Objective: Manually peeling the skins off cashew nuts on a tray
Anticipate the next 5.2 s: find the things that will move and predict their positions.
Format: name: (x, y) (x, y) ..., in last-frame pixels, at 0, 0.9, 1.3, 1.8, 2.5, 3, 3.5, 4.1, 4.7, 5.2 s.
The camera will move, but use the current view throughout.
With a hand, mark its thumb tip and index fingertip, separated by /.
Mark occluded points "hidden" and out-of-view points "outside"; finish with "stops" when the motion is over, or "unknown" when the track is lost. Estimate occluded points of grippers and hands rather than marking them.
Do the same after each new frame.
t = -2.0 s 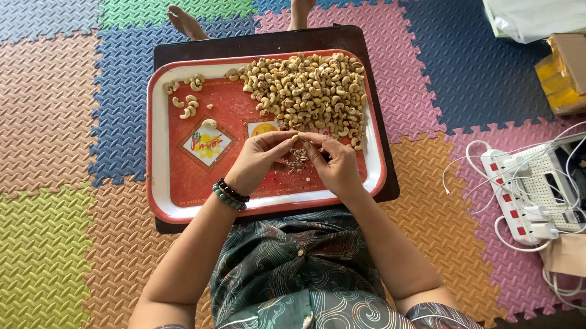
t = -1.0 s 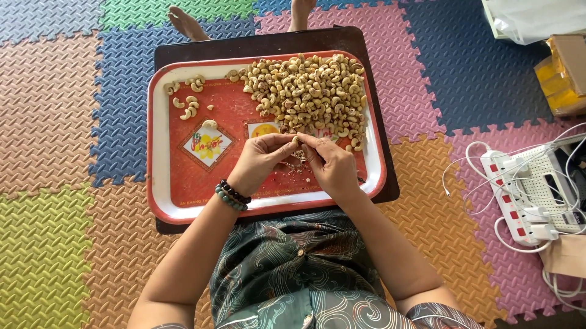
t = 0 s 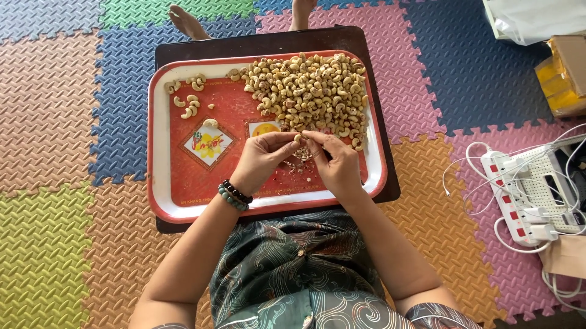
cashew nut: (298, 137) (211, 78) stops
cashew nut: hidden (290, 130) (300, 136) stops

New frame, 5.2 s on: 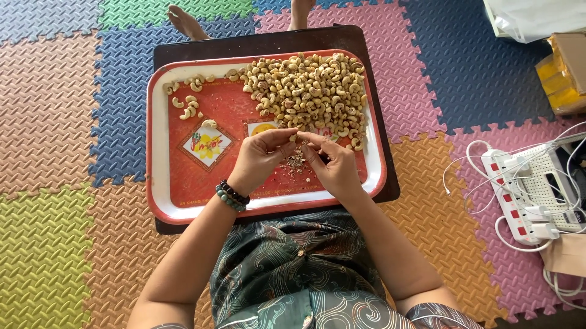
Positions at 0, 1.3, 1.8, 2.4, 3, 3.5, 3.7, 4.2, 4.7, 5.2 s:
cashew nut: (295, 138) (294, 140) (295, 140) (295, 140) (298, 143) (297, 142) (300, 141) (253, 113) (208, 86) (208, 86)
left hand: (294, 145)/(293, 129) (294, 148)/(295, 136) (295, 145)/(295, 133) (296, 145)/(296, 135) (298, 148)/(298, 139) (296, 146)/(297, 138) (298, 147)/(299, 138) (264, 124)/(264, 117) (282, 130)/(283, 124) (297, 140)/(297, 129)
right hand: (300, 145)/(295, 133) (298, 146)/(293, 137) (300, 146)/(295, 133) (301, 146)/(296, 136) (301, 145)/(298, 139) (301, 146)/(297, 139) (304, 144)/(300, 138) (312, 139)/(307, 134) (316, 141)/(312, 134) (306, 144)/(320, 112)

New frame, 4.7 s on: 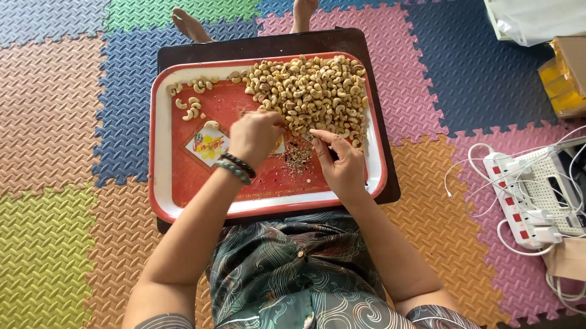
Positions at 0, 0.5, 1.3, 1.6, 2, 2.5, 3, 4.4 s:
cashew nut: hidden (305, 136) (303, 144) (302, 146) (307, 149) stops
left hand: (283, 129)/(284, 123) (298, 139)/(298, 128) (295, 149)/(303, 156) (295, 148)/(303, 157) (302, 153)/(305, 152) (302, 152)/(305, 145) stops
right hand: (317, 140)/(312, 133) (307, 143)/(321, 111) (308, 146)/(311, 124) (304, 148)/(312, 120) (306, 158)/(312, 134) (307, 153)/(315, 132) (309, 149)/(321, 117) (308, 150)/(318, 126)

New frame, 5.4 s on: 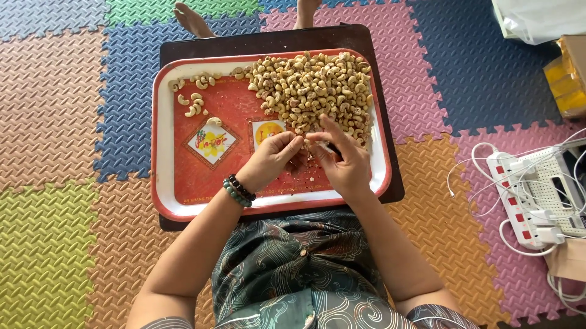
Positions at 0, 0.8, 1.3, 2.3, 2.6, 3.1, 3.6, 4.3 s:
left hand: (299, 140)/(302, 147) (297, 140)/(302, 146) (306, 151)/(309, 132) (216, 89)/(212, 84) (297, 125)/(297, 120) (298, 130)/(304, 122) (299, 139)/(299, 128) (304, 145)/(300, 136)
right hand: (311, 146)/(319, 120) (314, 142)/(323, 110) (312, 146)/(328, 111) (323, 142)/(329, 118) (325, 141)/(331, 119) (329, 138)/(329, 122) (312, 146)/(308, 131) (309, 147)/(307, 131)

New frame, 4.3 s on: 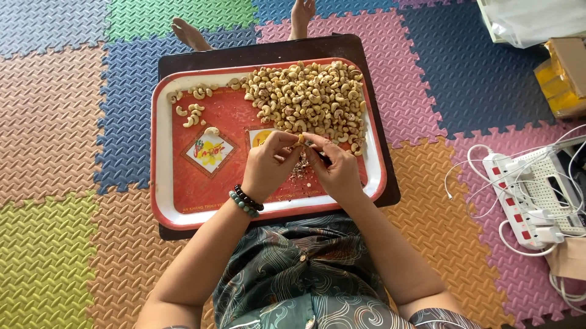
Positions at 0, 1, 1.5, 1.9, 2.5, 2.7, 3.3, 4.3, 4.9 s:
cashew nut: (300, 139) (299, 140) (296, 139) (299, 137) (301, 143) (301, 142) hidden (201, 119) (201, 119)
left hand: (299, 149)/(295, 140) (296, 150)/(292, 131) (294, 151)/(293, 132) (295, 144)/(295, 132) (297, 147)/(299, 136) (295, 145)/(299, 135) (218, 109)/(218, 103) (280, 104)/(282, 77) (298, 68)/(294, 55)
right hand: (304, 150)/(302, 135) (313, 147)/(305, 138) (306, 149)/(301, 140) (305, 146)/(302, 136) (311, 145)/(307, 138) (307, 149)/(303, 138) (315, 146)/(308, 138) (320, 144)/(315, 134) (314, 146)/(313, 133)

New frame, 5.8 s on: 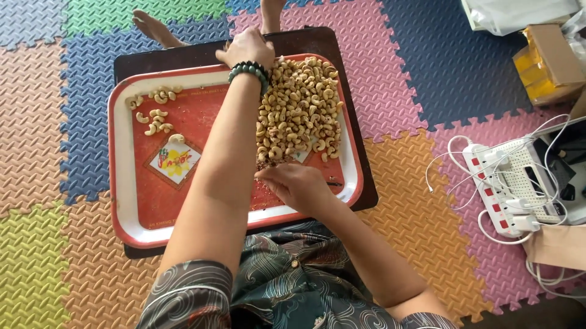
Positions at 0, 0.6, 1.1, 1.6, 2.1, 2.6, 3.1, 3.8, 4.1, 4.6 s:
small black-handled peeling knife: (311, 179) (307, 165) (302, 173) (303, 174) (304, 173) (305, 173) (305, 173) (311, 174) (305, 171) (304, 172)
cashew nut: hidden (265, 134) (273, 155) stops
left hand: (268, 43)/(260, 43) (263, 146)/(264, 130) (272, 163)/(272, 143) (272, 160)/(273, 142) (274, 159)/(273, 143) (275, 160)/(273, 144) (274, 159)/(272, 143) (272, 157)/(271, 143) (272, 157)/(275, 139) (274, 158)/(276, 138)
right hand: (266, 180)/(260, 173) (290, 156)/(283, 145) (282, 164)/(275, 152) (283, 165)/(278, 158) (282, 162)/(277, 157) (281, 163)/(275, 156) (280, 162)/(275, 154) (287, 161)/(280, 154) (285, 160)/(279, 152) (281, 162)/(278, 152)

